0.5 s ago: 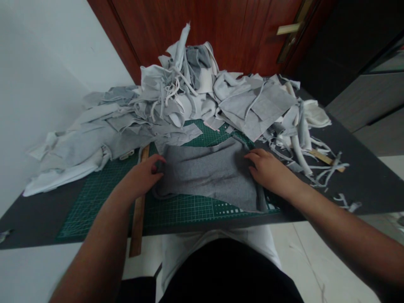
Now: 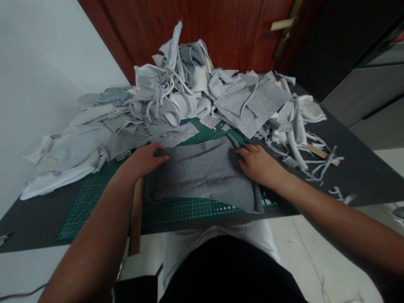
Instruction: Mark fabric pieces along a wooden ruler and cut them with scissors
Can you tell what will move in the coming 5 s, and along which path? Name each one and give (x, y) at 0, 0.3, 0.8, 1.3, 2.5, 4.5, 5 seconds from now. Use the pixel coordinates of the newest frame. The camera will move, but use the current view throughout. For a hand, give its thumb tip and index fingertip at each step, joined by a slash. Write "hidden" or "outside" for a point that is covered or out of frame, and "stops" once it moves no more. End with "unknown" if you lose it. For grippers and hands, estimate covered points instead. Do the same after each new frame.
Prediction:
dark gray fabric piece: (202, 174) (200, 157) (197, 161) (194, 171) (202, 174) (194, 169) (193, 176)
left hand: (169, 158)/(166, 154) (162, 136)/(163, 133) (164, 190)/(170, 188) unknown
right hand: (241, 161)/(236, 154) (238, 136)/(231, 126) (251, 192)/(238, 184) (254, 199)/(249, 198) (206, 144)/(208, 137) (163, 186)/(157, 167) (198, 164)/(206, 148)

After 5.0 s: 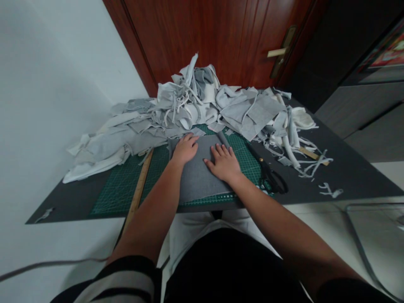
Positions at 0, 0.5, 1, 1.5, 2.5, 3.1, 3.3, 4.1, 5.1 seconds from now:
left hand: (196, 143)/(200, 137) (216, 154)/(219, 143) (210, 152)/(217, 145) (188, 148)/(190, 140) (176, 149)/(174, 139) (175, 150)/(174, 139) (175, 150)/(175, 139) (174, 150)/(174, 140) (172, 149)/(171, 142)
right hand: (205, 159)/(212, 147) (204, 141)/(211, 134) (203, 120)/(197, 123) (210, 134)/(211, 133) (230, 141)/(230, 133) (233, 140)/(237, 133) (234, 140)/(239, 133) (240, 141)/(241, 144) (232, 141)/(232, 142)

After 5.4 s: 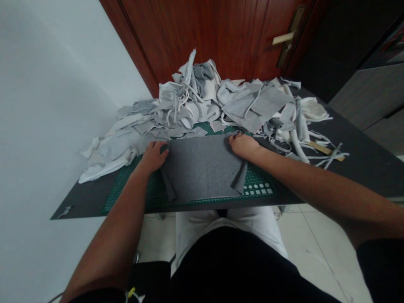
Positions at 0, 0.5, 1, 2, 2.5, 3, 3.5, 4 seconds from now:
wooden ruler: (150, 157) (150, 157) (144, 181) (235, 157) (232, 158) (238, 154) (248, 151) (251, 155)
left hand: (166, 150)/(165, 144) (152, 166)/(145, 164) (148, 169)/(146, 171) (234, 138)/(233, 139) (235, 139)/(232, 141) (236, 146)/(236, 139) (244, 149)/(243, 139) (247, 150)/(248, 139)
right hand: (232, 143)/(233, 140) (226, 147)/(228, 136) (226, 146)/(228, 136) (241, 142)/(240, 143) (240, 165)/(240, 168) (232, 173)/(232, 162) (245, 171)/(245, 157) (253, 178)/(250, 163)

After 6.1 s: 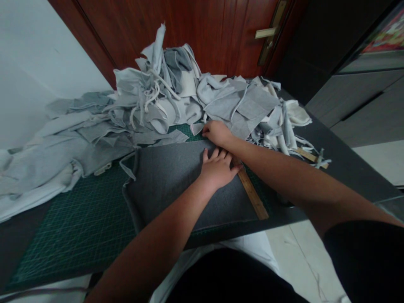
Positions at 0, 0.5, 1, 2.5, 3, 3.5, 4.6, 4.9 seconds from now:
small piece of tailor's chalk: hidden (212, 133) (228, 145) (227, 149) stops
left hand: (242, 165)/(235, 152) (242, 164)/(236, 152) (244, 170)/(239, 162) (244, 169)/(241, 165) (247, 177)/(240, 163) stops
right hand: (205, 134)/(203, 134) (213, 134)/(212, 133) (229, 146)/(225, 145) (229, 148)/(227, 148) (228, 148)/(227, 148) (229, 148)/(227, 149) stops

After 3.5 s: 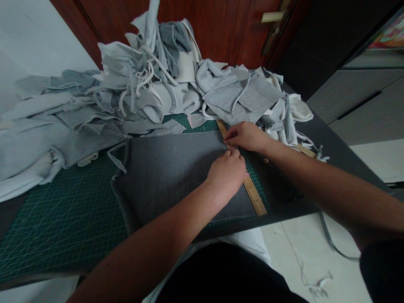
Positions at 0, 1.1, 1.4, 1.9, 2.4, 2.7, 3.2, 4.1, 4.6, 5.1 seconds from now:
small piece of tailor's chalk: (225, 142) (223, 142) (223, 143) (225, 144) (225, 146) (223, 141) (222, 140) (225, 145) (221, 134) (225, 144)
right hand: (228, 142)/(226, 143) (225, 143)/(222, 144) (225, 144)/(224, 144) (227, 142)/(224, 143) (228, 144)/(225, 145) (227, 141)/(223, 142) (226, 139)/(223, 139) (229, 144)/(226, 145) (224, 133)/(221, 133) (229, 144)/(226, 145)

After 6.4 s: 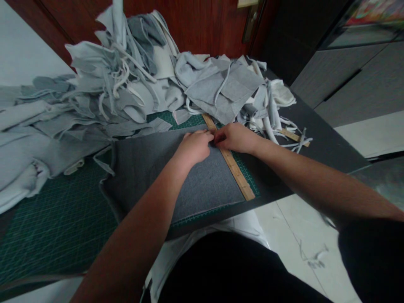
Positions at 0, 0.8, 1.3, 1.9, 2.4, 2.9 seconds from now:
small piece of tailor's chalk: (215, 144) (230, 171) (238, 184) (241, 191) (243, 194) (244, 196)
left hand: (205, 143)/(215, 140) (229, 148)/(219, 136) (234, 156)/(221, 133) stops
right hand: (219, 144)/(215, 146) (233, 173)/(229, 175) (241, 186)/(236, 187) (245, 193)/(240, 194) (246, 196)/(243, 198) (248, 200)/(245, 201)

